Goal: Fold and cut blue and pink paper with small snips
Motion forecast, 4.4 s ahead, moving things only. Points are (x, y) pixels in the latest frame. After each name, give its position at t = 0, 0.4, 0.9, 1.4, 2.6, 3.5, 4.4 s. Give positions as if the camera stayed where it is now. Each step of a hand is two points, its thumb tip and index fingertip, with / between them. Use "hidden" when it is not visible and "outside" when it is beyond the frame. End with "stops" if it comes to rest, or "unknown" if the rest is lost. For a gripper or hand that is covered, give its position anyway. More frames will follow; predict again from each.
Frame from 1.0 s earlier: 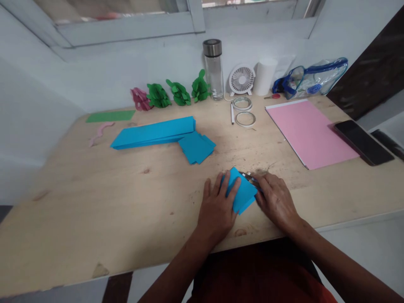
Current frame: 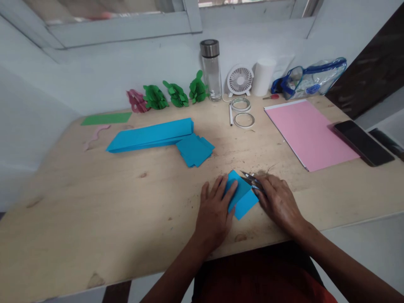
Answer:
small blue-handled snips: (254, 181) (258, 185) (253, 184) (248, 178) (265, 156) (278, 184) (291, 197)
creased blue paper strip: (241, 193) (240, 197) (240, 198) (243, 194) (243, 194) (228, 187) (242, 204)
left hand: (233, 202)/(238, 184) (226, 190)/(230, 178) (229, 198)/(236, 183) (227, 208)/(236, 183) (231, 208)/(239, 185) (216, 184)/(218, 186) (233, 216)/(244, 212)
right hand: (257, 189)/(253, 177) (262, 194)/(258, 182) (253, 190)/(249, 179) (256, 190)/(247, 175) (264, 167)/(263, 155) (277, 189)/(273, 176) (259, 209)/(248, 212)

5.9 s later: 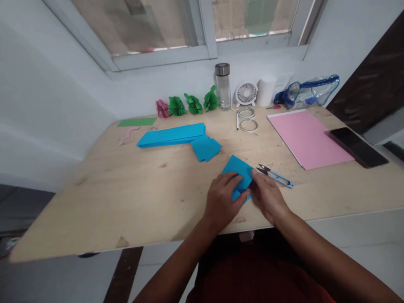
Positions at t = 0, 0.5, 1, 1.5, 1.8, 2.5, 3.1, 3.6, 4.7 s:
creased blue paper strip: (239, 174) (238, 151) (241, 150) (242, 150) (241, 151) (236, 149) (238, 157) (237, 156) (233, 161)
left hand: (246, 191)/(244, 179) (237, 161)/(237, 151) (240, 162)/(240, 150) (239, 162)/(239, 153) (236, 160)/(240, 156) (209, 149)/(213, 152) (211, 157)/(212, 153) (244, 175)/(247, 162) (233, 160)/(234, 153)
right hand: (251, 170)/(254, 185) (242, 152)/(241, 162) (244, 152)/(241, 158) (244, 154)/(240, 159) (243, 154)/(239, 151) (261, 144)/(258, 148) (259, 147)/(263, 143) (263, 145)/(261, 146) (262, 145)/(265, 138)

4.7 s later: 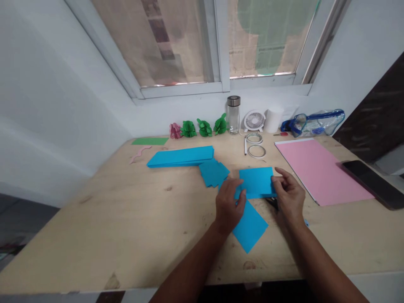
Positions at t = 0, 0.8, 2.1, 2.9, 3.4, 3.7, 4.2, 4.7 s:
creased blue paper strip: (243, 193) (224, 190) stops
creased blue paper strip: (256, 181) (248, 184) (253, 188) (251, 187) (252, 183) (243, 183) (248, 188) (248, 188)
left hand: (242, 191)/(244, 183) (256, 200)/(251, 179) (251, 202)/(243, 171) (258, 206)/(244, 173) (245, 191)/(243, 173) (232, 182)/(228, 193) (232, 191)/(230, 175) (236, 198)/(235, 192)
right hand: (273, 177)/(276, 169) (253, 181)/(255, 185) unknown

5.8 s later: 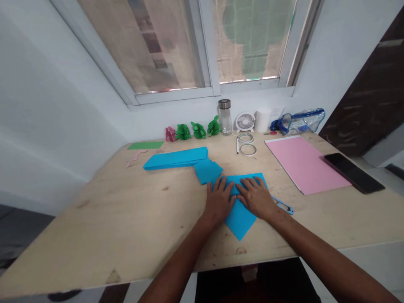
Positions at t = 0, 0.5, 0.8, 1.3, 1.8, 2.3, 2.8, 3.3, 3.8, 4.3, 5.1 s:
creased blue paper strip: (237, 183) (237, 182) (238, 183) (239, 183) (239, 183) (246, 179) (245, 180) (244, 181) (231, 184) stops
creased blue paper strip: (241, 220) (241, 220) (241, 220) (241, 214) (236, 209) (243, 212) (238, 210) (236, 208) (239, 211) (239, 211) (231, 195)
left hand: (234, 195)/(233, 183) (234, 193)/(234, 182) (235, 195)/(234, 183) (243, 237)/(242, 209) (238, 230)/(238, 229) (238, 228)/(239, 217) (234, 229)/(233, 231) (235, 226)/(236, 229) (237, 225)/(238, 227) (237, 229)/(235, 235) (214, 185)/(213, 186)
right hand: (237, 196)/(236, 187) (240, 191)/(238, 189) (240, 194)/(238, 188) (245, 206)/(240, 197) (251, 220)/(244, 212) (245, 196)/(244, 188) (242, 195)/(238, 189) (242, 197)/(238, 191) (243, 201)/(239, 194) (244, 202)/(238, 195) (252, 183)/(244, 179)

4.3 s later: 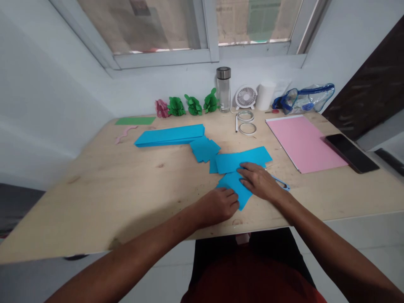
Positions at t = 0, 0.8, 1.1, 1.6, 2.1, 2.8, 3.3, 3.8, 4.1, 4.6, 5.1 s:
creased blue paper strip: (237, 188) (231, 172) (236, 164) (235, 159) (241, 159) stops
left hand: (234, 204)/(231, 209) (212, 161)/(211, 163) (218, 157)/(216, 158) (220, 162)/(218, 162) (218, 166)/(213, 155) (222, 174)/(223, 170) (216, 174)/(219, 171) (208, 169)/(213, 163) (230, 178)/(231, 171) (229, 179)/(230, 171) (226, 182)/(230, 173)
right hand: (241, 180)/(236, 173) (252, 161)/(243, 158) (249, 164)/(248, 152) (238, 172)/(238, 164) (241, 172)/(243, 169) (243, 164)/(244, 163) (240, 160)/(242, 163) (229, 175)/(235, 166) (230, 176)/(235, 166) (235, 175)/(237, 164) (246, 202)/(240, 188)

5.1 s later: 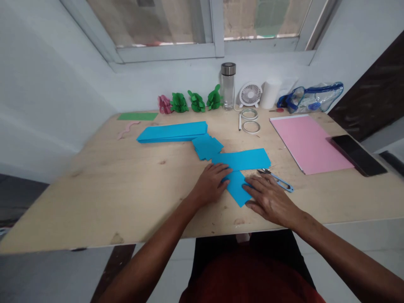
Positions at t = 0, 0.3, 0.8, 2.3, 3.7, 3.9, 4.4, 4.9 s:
creased blue paper strip: (238, 188) (238, 188) (239, 187) (228, 175) (241, 163) (241, 163) (241, 165) (227, 179)
left hand: (228, 181)/(233, 172) (228, 189)/(233, 175) (228, 192)/(232, 181) (217, 162)/(222, 165) (224, 166)/(224, 157) (224, 166)/(223, 155) (222, 166)/(224, 153) (213, 182)/(209, 166)
right hand: (248, 202)/(242, 188) (251, 196)/(245, 187) (253, 190)/(248, 188) (233, 174)/(247, 177) (245, 159)/(243, 152) (245, 160)/(243, 155) (246, 158)/(243, 155) (243, 176)/(245, 177)

